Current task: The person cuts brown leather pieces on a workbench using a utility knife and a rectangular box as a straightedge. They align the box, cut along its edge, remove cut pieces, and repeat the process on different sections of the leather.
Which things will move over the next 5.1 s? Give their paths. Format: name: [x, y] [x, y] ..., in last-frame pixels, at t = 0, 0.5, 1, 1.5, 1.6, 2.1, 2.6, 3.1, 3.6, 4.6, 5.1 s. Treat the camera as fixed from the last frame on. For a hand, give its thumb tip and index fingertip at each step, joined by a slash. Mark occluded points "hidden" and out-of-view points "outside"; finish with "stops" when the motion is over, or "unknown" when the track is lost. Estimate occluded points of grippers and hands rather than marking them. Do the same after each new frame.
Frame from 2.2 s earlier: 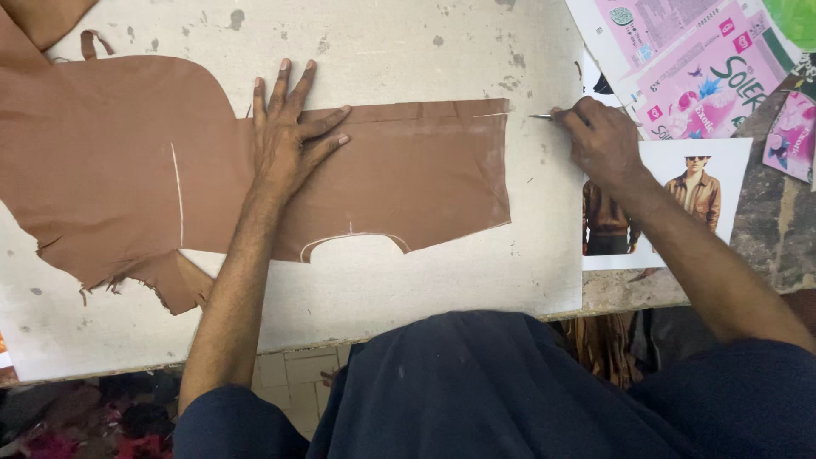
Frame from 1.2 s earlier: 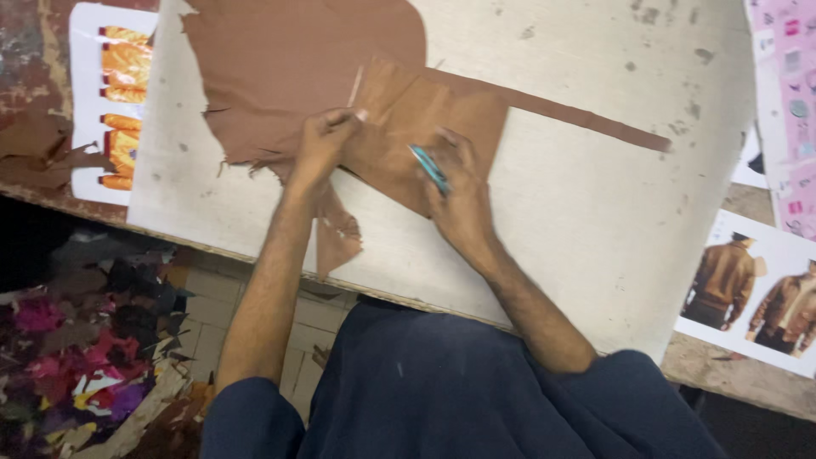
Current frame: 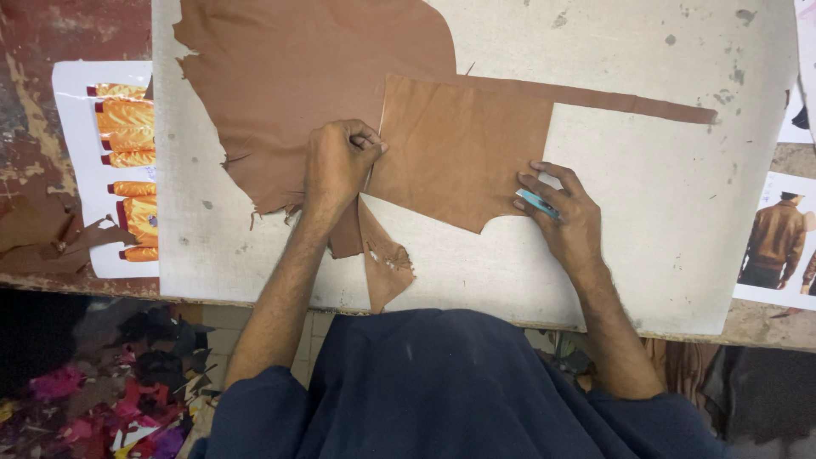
teal utility knife: [538, 203] [540, 202] [620, 148] [408, 69] [408, 73] [472, 94] [603, 127] [509, 131] [402, 135] [405, 216] [664, 266]
brown leather panel with curved notch: [459, 147] [470, 152] [478, 164] [478, 164] [478, 164] [478, 164] [478, 164] [478, 164] [478, 164] [478, 164] [512, 183]
long narrow brown leather strip: [599, 99] [599, 99] [599, 99] [599, 99] [599, 99] [599, 99] [599, 99] [592, 46] [625, 40] stops
left hand: [383, 145]/[376, 141] [425, 151]/[429, 115] [419, 152]/[422, 114] [422, 159]/[424, 115] [424, 161]/[423, 115] [431, 168]/[433, 118] [437, 170]/[442, 122] [427, 153]/[433, 118] [438, 104]/[438, 80] [445, 90]/[454, 89] [441, 94]/[456, 42]
right hand: [517, 204]/[522, 178] [519, 205]/[524, 179] [607, 160]/[610, 135] [425, 76]/[418, 66] [429, 81]/[418, 68] [478, 105]/[463, 88] [614, 130]/[596, 117] [682, 65]/[659, 47] [406, 146]/[412, 118] [409, 238]/[411, 223] [591, 189]/[591, 189]

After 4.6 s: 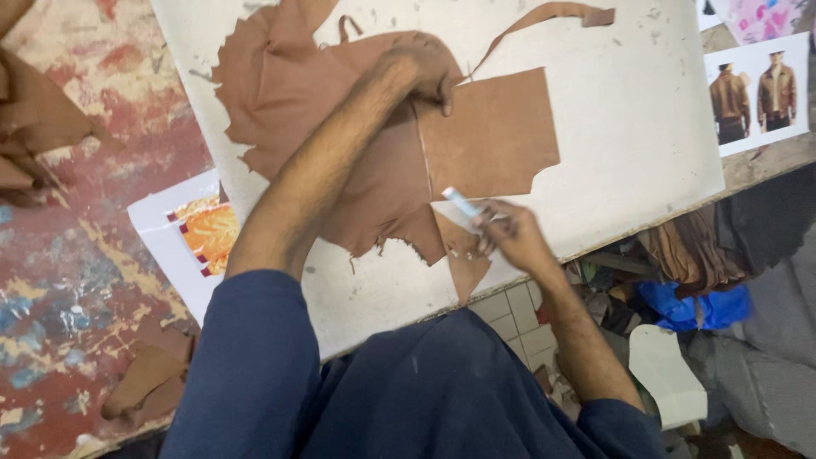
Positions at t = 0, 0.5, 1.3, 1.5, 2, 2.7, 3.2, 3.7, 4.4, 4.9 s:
teal utility knife: [464, 207] [662, 148] hidden hidden hidden [736, 23] outside [717, 9] [323, 113] [407, 108]
large ragged brown leather hide: [306, 115] [306, 115] [306, 115] [306, 115] [306, 115] [306, 115] [306, 115] [306, 115] [405, 219] [416, 227]
brown leather panel with curved notch: [491, 134] [528, 145] outside outside outside hidden hidden hidden hidden hidden
long narrow brown leather strip: [542, 13] [542, 13] [542, 13] [542, 13] [542, 13] [544, 73] [559, 81] [555, 363] hidden hidden
left hand: [441, 106]/[446, 103] [455, 104]/[453, 64] [446, 105]/[427, 75] [437, 93]/[417, 66] [471, 94]/[454, 54] [594, 93]/[597, 81] [613, 101]/[620, 90] [543, 398]/[517, 404] [452, 344]/[449, 350] [440, 357]/[437, 347]
right hand: [476, 222]/[469, 211] [588, 120]/[585, 122] outside outside [618, 138]/[623, 107] [712, 44]/[709, 31] outside [712, 26]/[707, 9] [352, 127]/[316, 87] [419, 118]/[415, 99]

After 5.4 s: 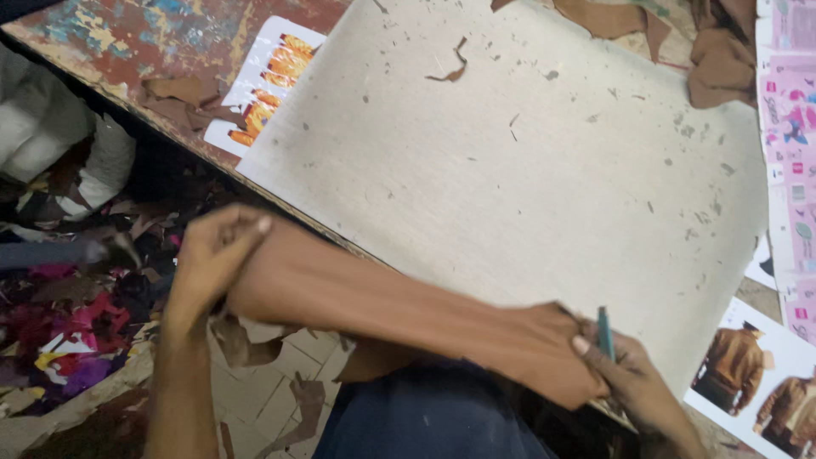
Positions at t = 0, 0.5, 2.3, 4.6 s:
teal utility knife: [604, 334] [624, 306] hidden outside
large ragged brown leather hide: [414, 319] [525, 204] [665, 265] [665, 265]
left hand: [268, 226]/[271, 225] [515, 112]/[510, 94] [502, 208]/[480, 174] unknown
right hand: [573, 340]/[559, 332] [629, 305]/[644, 291] outside outside

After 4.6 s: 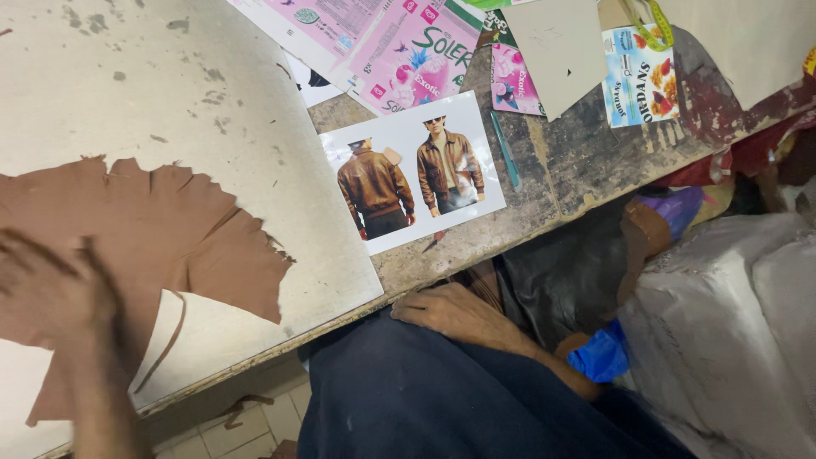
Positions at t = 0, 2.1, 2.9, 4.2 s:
blue and white Jordans carton piece: [640, 77] [689, 85] [679, 70] hidden
right hand: [415, 322]/[398, 313] [635, 118]/[670, 104] [582, 162]/[582, 128] outside

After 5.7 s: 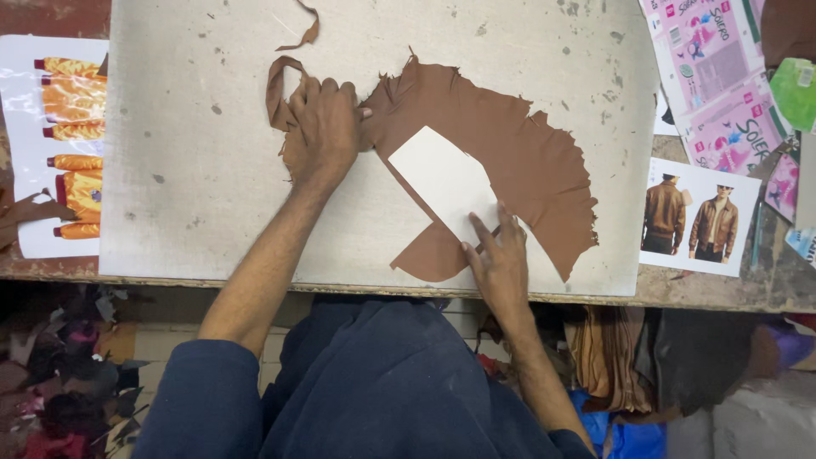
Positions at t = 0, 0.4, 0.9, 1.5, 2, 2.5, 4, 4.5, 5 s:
teal utility knife: [757, 236] [757, 236] [757, 236] [757, 236] [784, 219] outside [400, 161] [412, 167] [460, 279]
large ragged brown leather hide: [491, 134] [495, 142] [516, 147] [485, 113] stops
white card pattern template: [444, 182] [443, 183] [450, 174] [454, 165] [447, 167] [428, 167] [426, 148] stops
left hand: [367, 113]/[351, 112] [364, 108]/[361, 96] [395, 154]/[402, 146] [465, 198]/[435, 129] [468, 203]/[436, 124] [382, 154]/[403, 125] [382, 111]/[387, 111] [381, 120]/[408, 105] [396, 129]/[393, 127]
right hand: [464, 246]/[474, 217] [459, 245]/[473, 214] [461, 245]/[482, 217] [584, 250]/[610, 222] [783, 232]/[799, 219] [778, 202]/[796, 190] [408, 173]/[400, 152] [414, 181]/[404, 165] [458, 297]/[449, 281]

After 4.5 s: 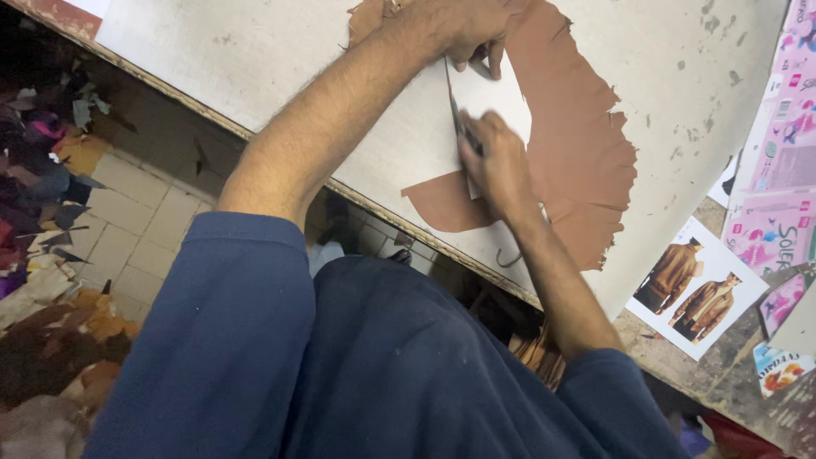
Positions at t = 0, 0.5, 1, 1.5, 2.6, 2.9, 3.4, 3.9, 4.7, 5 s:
teal utility knife: [469, 135] [466, 290] [452, 42] [461, 31] [540, 136] [543, 179] [535, 243] [570, 210] [540, 165] [701, 97]
white card pattern template: [495, 108] [495, 108] [495, 108] [495, 108] [495, 108] [495, 108] [495, 108] [495, 108] [495, 121] [604, 97]
rounded brown leather offcut: [440, 204] [425, 235] hidden hidden hidden hidden hidden hidden hidden hidden
left hand: [462, 67]/[498, 66] [474, 85]/[471, 81] [476, 139]/[480, 87] [500, 158]/[476, 94] [501, 154]/[492, 72] [505, 159]/[493, 74] [488, 181]/[500, 83] [477, 184]/[505, 80] [481, 89]/[497, 60] [540, 30]/outside
right hand: [465, 150]/[465, 128] [452, 289]/[450, 269] [487, 58]/[471, 41] [468, 63]/[470, 44] [536, 151]/[535, 134] [528, 184]/[534, 171] [543, 235]/[526, 223] [571, 203]/[561, 192] [509, 167]/[565, 136] [642, 95]/[640, 108]

